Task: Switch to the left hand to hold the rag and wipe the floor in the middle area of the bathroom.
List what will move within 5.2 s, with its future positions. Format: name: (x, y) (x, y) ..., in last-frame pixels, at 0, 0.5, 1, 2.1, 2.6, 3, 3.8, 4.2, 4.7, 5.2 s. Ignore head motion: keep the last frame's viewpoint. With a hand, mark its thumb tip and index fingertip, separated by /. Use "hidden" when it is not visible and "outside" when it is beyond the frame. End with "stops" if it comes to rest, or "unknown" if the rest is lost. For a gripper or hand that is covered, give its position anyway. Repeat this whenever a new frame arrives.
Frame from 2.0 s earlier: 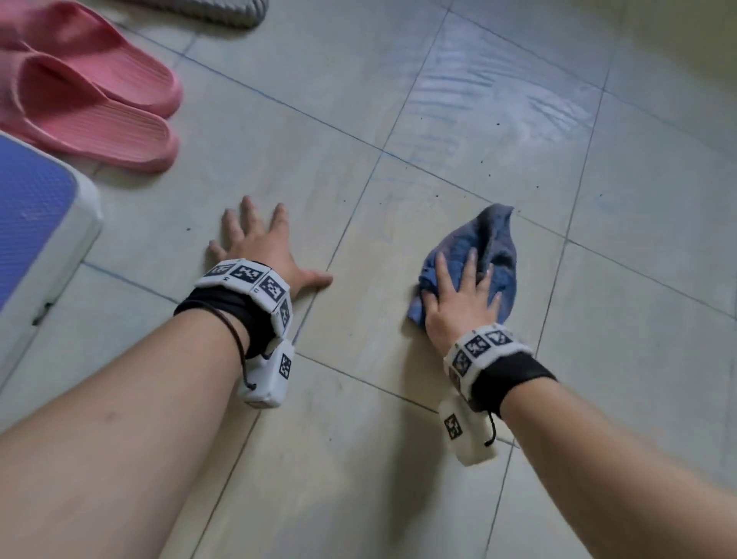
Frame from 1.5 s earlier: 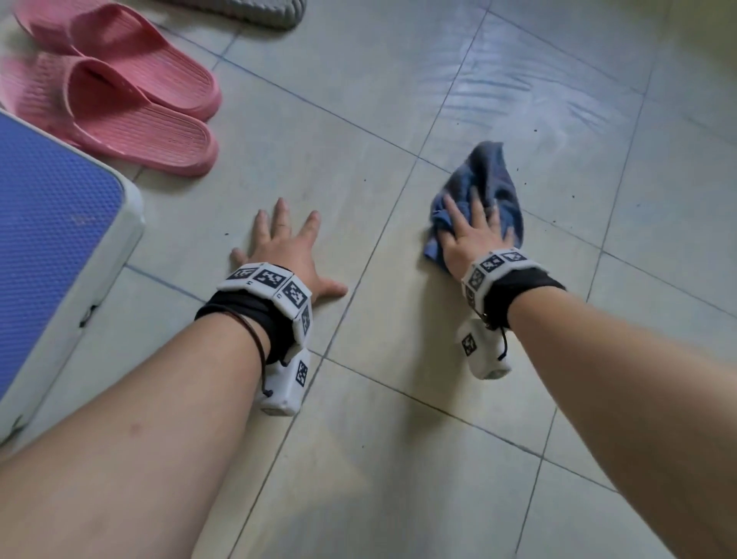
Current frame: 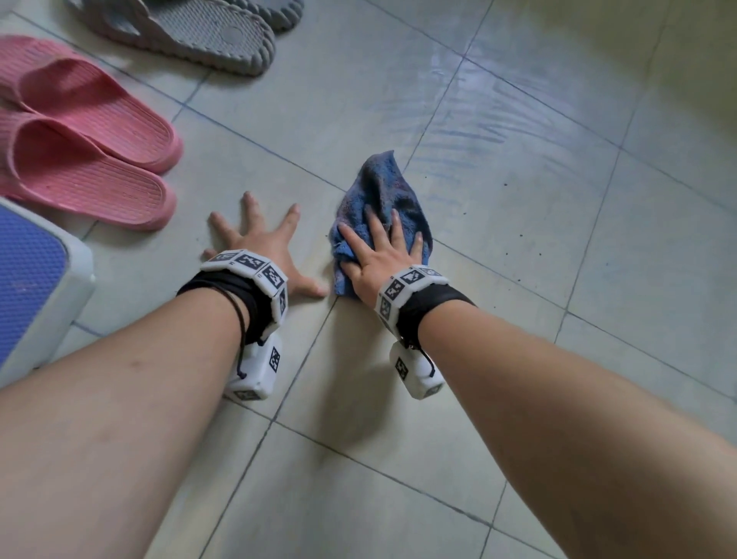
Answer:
blue rag: (381, 217) (454, 202) (450, 202) (450, 204) (472, 187) (438, 163) (429, 262) (530, 242) (491, 229) (519, 338)
left hand: (326, 292)/(295, 205) (390, 233)/(329, 188) (391, 232)/(331, 186) (359, 218)/(332, 167) (343, 205)/(323, 163) (344, 206)/(327, 164) (349, 211)/(327, 171) (393, 236)/(377, 195) (396, 241)/(380, 198) (448, 247)/(432, 206)
right hand: (340, 257)/(338, 221) (418, 239)/(415, 204) (414, 245)/(412, 207) (406, 231)/(408, 198) (427, 212)/(434, 182) (396, 189)/(397, 161) (395, 306)/(389, 269) (484, 265)/(487, 235) (442, 251)/(449, 222) (468, 356)/(487, 319)

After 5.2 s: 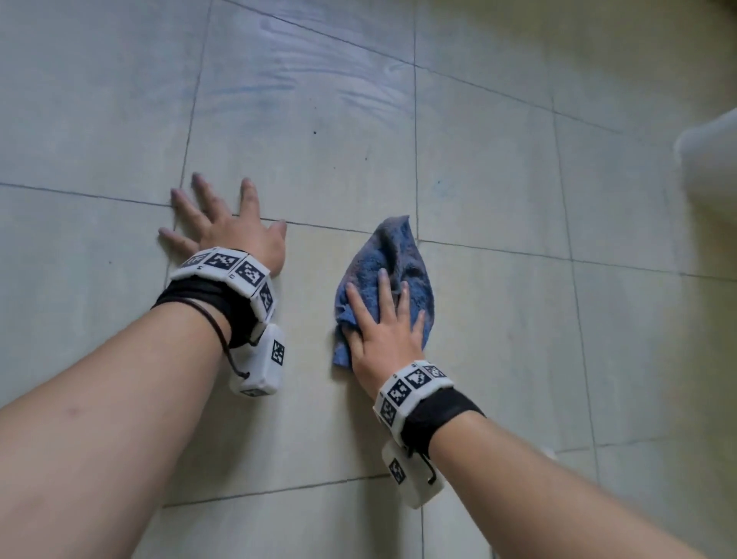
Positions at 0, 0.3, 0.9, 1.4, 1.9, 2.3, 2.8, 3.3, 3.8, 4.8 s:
blue rag: (386, 286) (429, 287) (397, 231) (445, 370) (463, 238) (414, 301) (521, 382) (478, 241) (479, 270) (448, 182)
left hand: (280, 220)/(245, 182) (305, 223)/(262, 180) (322, 237)/(280, 192) (371, 274)/(334, 219) (367, 285)/(336, 224) (365, 273)/(332, 222) (406, 296)/(378, 245) (387, 289)/(339, 232) (391, 270)/(338, 209) (401, 245)/(310, 204)
right hand: (345, 325)/(350, 280) (377, 303)/(408, 267) (353, 263)/(366, 220) (392, 387)/(422, 346) (414, 248)/(438, 219) (372, 343)/(374, 297) (463, 361)/(529, 360) (434, 250)/(463, 220) (436, 289)/(467, 257) (398, 198)/(429, 170)

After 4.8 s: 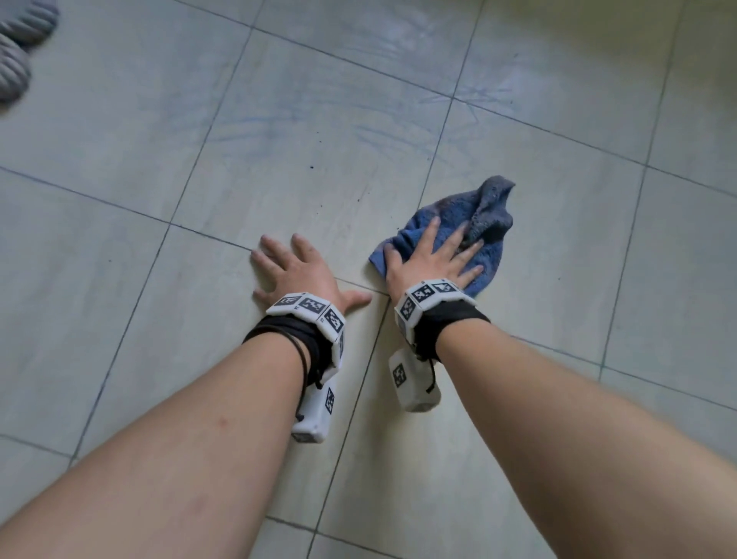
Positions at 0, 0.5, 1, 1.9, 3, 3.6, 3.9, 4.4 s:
blue rag: (453, 236) (442, 194) (476, 240) (487, 269) (391, 174) (408, 180) (410, 203) (345, 163)
left hand: (372, 295)/(292, 236) (371, 296)/(291, 234) (389, 290)/(308, 228) (407, 290)/(333, 225) (343, 275)/(256, 218) (343, 274)/(256, 218) (342, 273)/(256, 217) (290, 276)/(214, 215)
right hand: (388, 244)/(437, 217) (386, 214)/(422, 181) (445, 263)/(467, 228) (459, 300)/(488, 262) (341, 193)/(385, 163) (358, 197)/(398, 168) (372, 228)/(406, 194) (291, 183)/(336, 153)

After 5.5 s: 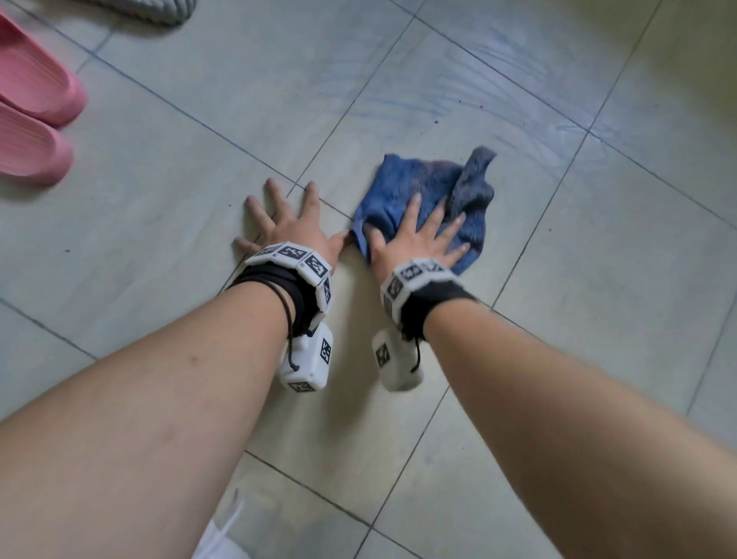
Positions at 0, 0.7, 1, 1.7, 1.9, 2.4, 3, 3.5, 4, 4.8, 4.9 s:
blue rag: (426, 210) (494, 229) (502, 175) (561, 185) (560, 182) (544, 172) (571, 140) (579, 137) (626, 102) (533, 191) (494, 183)
left hand: (347, 232)/(311, 183) (391, 235)/(339, 177) (396, 232)/(337, 176) (485, 240)/(463, 169) (484, 240)/(463, 170) (491, 235)/(453, 166) (545, 232)/(458, 172) (546, 232)/(460, 170) (546, 234)/(460, 172) (445, 230)/(365, 154) (422, 224)/(340, 148)
right hand: (368, 226)/(417, 195) (441, 246)/(489, 222) (467, 197)/(497, 175) (504, 195)/(559, 182) (504, 193)/(560, 181) (506, 200)/(539, 171) (542, 173)/(561, 138) (558, 173)/(574, 138) (584, 126)/(619, 103) (491, 219)/(529, 187) (456, 214)/(493, 180)

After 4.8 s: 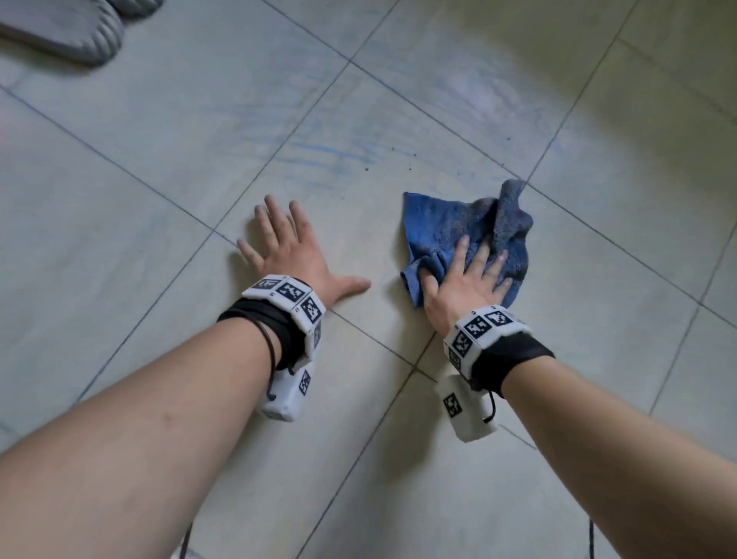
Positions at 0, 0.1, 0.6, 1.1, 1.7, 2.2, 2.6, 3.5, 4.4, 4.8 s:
blue rag: (465, 242) (425, 233) (369, 249) (343, 178) (280, 119) (252, 149) (251, 74) (200, 66) (171, 182) (226, 161)
left hand: (370, 282)/(288, 201) (346, 274)/(262, 195) (251, 261)/(177, 188) (224, 241)/(165, 169) (205, 227)/(154, 146) (210, 217)/(160, 140) (207, 221)/(144, 138) (175, 229)/(93, 159) (151, 257)/(69, 187) (137, 248)/(73, 189)
right hand: (422, 270)/(465, 237) (385, 263)/(426, 228) (337, 280)/(370, 239) (325, 217)/(338, 174) (269, 159)/(267, 121) (234, 198)/(236, 153) (246, 116)/(242, 82) (164, 109)/(182, 74) (157, 244)/(155, 190) (205, 220)/(208, 171)

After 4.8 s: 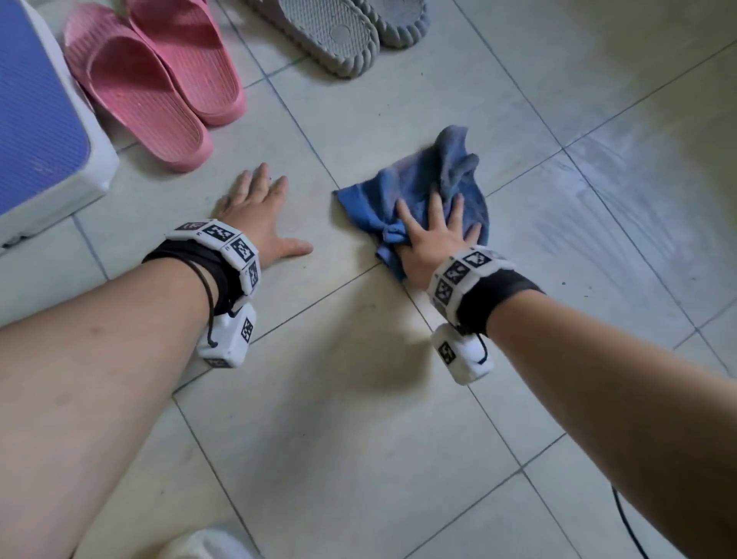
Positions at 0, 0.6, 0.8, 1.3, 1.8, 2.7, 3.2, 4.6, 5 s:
blue rag: (420, 202) (534, 192) (485, 202) (551, 202) (603, 255) (661, 277) (718, 321) (712, 197) (699, 231)
left hand: (308, 245)/(279, 173) (384, 237)/(367, 181) (382, 236)/(364, 183) (428, 227)/(417, 178) (484, 222)/(480, 173) (537, 239)/(530, 186) (582, 240)/(552, 183) (571, 235)/(515, 157) (568, 237)/(514, 157)
right hand: (380, 246)/(396, 201) (509, 223)/(517, 191) (452, 241)/(461, 202) (522, 230)/(532, 198) (574, 282)/(586, 247) (617, 292)/(652, 270) (658, 327)/(713, 315) (654, 203)/(701, 193) (658, 246)/(694, 226)

